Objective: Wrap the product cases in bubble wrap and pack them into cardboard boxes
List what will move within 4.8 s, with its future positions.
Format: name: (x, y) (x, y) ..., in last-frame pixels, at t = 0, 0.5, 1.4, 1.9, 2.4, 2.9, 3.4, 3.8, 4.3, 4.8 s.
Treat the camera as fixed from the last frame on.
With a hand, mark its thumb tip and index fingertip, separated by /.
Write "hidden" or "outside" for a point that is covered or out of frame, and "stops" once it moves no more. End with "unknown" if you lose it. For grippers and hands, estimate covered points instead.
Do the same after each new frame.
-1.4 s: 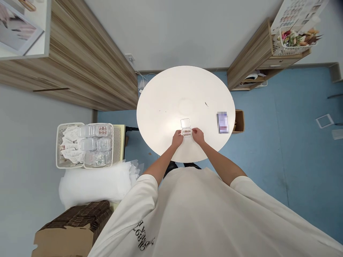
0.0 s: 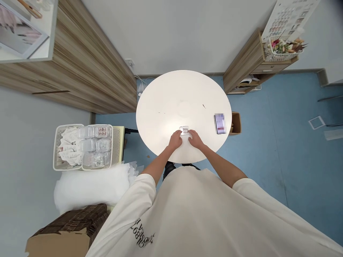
bubble wrap sheet: hidden hidden hidden hidden hidden (82, 196) (80, 197) (77, 203) (140, 168) (171, 143)
left hand: (181, 139)/(184, 132) (183, 147)/(185, 135) (174, 153)/(170, 142) (151, 163)/(145, 154) (125, 193)/(122, 184) (120, 202)/(117, 193) (117, 204)/(115, 195) (114, 204)/(113, 195) (143, 178)/(144, 169) (170, 153)/(170, 146)
right hand: (190, 138)/(187, 131) (191, 145)/(187, 134) (191, 146)/(188, 137) (166, 152)/(161, 144) (138, 180)/(133, 173) (116, 193)/(114, 187) (105, 194)/(106, 189) (117, 187)/(114, 181) (160, 155)/(159, 142) (191, 131)/(191, 119)

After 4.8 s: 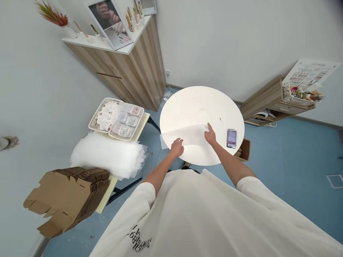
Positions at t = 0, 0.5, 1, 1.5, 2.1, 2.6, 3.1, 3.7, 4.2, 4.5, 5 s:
small clear plastic product case: (199, 133) (199, 133) (199, 133) (200, 132) (211, 120) (199, 131) (200, 134) (199, 135) (195, 137) stops
bubble wrap sheet: (186, 138) (194, 140) (189, 140) (186, 140) (189, 131) (189, 129) (190, 130) (195, 131) (195, 131) (196, 131) (198, 131)
left hand: (182, 147)/(184, 141) (185, 148)/(187, 142) (183, 147)/(187, 141) (180, 146)/(185, 142) (183, 140)/(188, 133) (181, 140)/(187, 133) (184, 141)/(189, 136) (185, 145)/(191, 137) (184, 145)/(191, 137) (186, 143)/(191, 136) (190, 142)/(195, 137)
right hand: (206, 133)/(208, 124) (212, 142)/(216, 134) (205, 141)/(205, 137) (199, 137)/(201, 131) (211, 121)/(212, 121) (199, 133)/(200, 130) (199, 134)/(205, 134) (196, 137)/(202, 135) (197, 143)/(193, 138) (196, 145)/(195, 142) (199, 151)/(197, 151)

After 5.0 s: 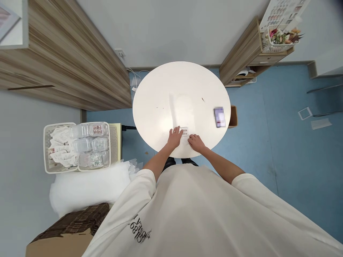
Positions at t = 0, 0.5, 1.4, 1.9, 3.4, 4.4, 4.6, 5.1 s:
left hand: (178, 138)/(183, 131) (185, 139)/(182, 130) (179, 135)/(183, 129) (179, 135)/(184, 127) (179, 133)/(181, 122) (177, 130)/(178, 126) (177, 130)/(179, 123) (179, 133)/(184, 125)
right hand: (191, 143)/(189, 143) (190, 131)/(189, 131) (189, 125)/(189, 124) (188, 134)/(183, 127) (185, 131)/(185, 123) (186, 128)/(186, 123) (190, 127)/(191, 121) (188, 128)/(193, 125)

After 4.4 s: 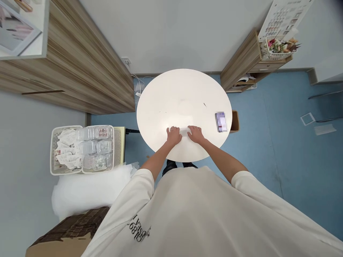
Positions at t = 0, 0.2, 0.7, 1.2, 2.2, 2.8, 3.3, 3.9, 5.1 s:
bubble wrap sheet: (184, 131) (186, 130) (184, 131) (184, 129) (177, 127) (180, 125) (182, 125) (181, 124) (181, 130)
right hand: (189, 132)/(188, 128) (192, 131)/(193, 125) (190, 132)/(194, 130) (188, 133)/(189, 129) (183, 132)/(183, 129) (183, 132)/(183, 129) (187, 135)/(184, 128) (189, 138)/(182, 131) (184, 135)/(183, 133)

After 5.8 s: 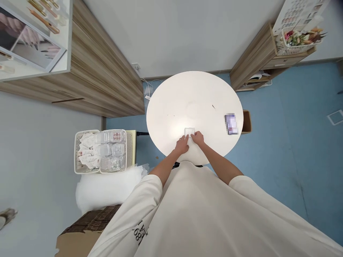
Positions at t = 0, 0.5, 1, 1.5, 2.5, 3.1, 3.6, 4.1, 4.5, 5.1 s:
bubble wrap sheet: (189, 132) (176, 128) (168, 125) stops
flat brown cardboard box blank: (78, 244) (78, 244) (78, 244) (78, 244) (78, 244) (78, 244) (88, 240) (87, 239) (84, 242) (70, 251)
left hand: (188, 146)/(188, 135) (176, 142)/(174, 131) (165, 139)/(168, 127) (167, 139)/(169, 128) (166, 188)/(161, 179) (112, 248)/(107, 244) (109, 253)/(103, 249) outside/(103, 251) outside/(99, 254) outside
right hand: (192, 135)/(194, 135) (179, 131)/(181, 131) (170, 127)/(172, 126) (180, 136)/(179, 133) (172, 176)/(170, 174) (117, 235)/(115, 234) (111, 241)/(107, 240) (112, 243)/(106, 241) (106, 247)/(103, 245) outside

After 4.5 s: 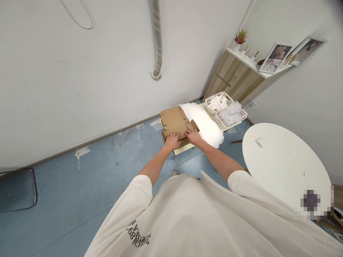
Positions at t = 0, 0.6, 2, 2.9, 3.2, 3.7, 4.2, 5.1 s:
flat brown cardboard box blank: (177, 123) (190, 117) (288, 170) (279, 165) (278, 165) (281, 164) (280, 163) (277, 162)
left hand: (179, 141)/(179, 135) (191, 129)/(196, 119) (279, 175)/(280, 171) (264, 167)/(270, 166) (265, 167)/(271, 166) (269, 166)/(270, 165) (267, 163)/(267, 166) (266, 163)/(266, 166)
right hand: (188, 137)/(184, 135) (201, 125)/(197, 117) (289, 184)/(285, 176) (273, 180)/(276, 174) (274, 180)/(276, 174) (282, 177)/(279, 174) (286, 167)/(285, 166) (279, 167)/(282, 165)

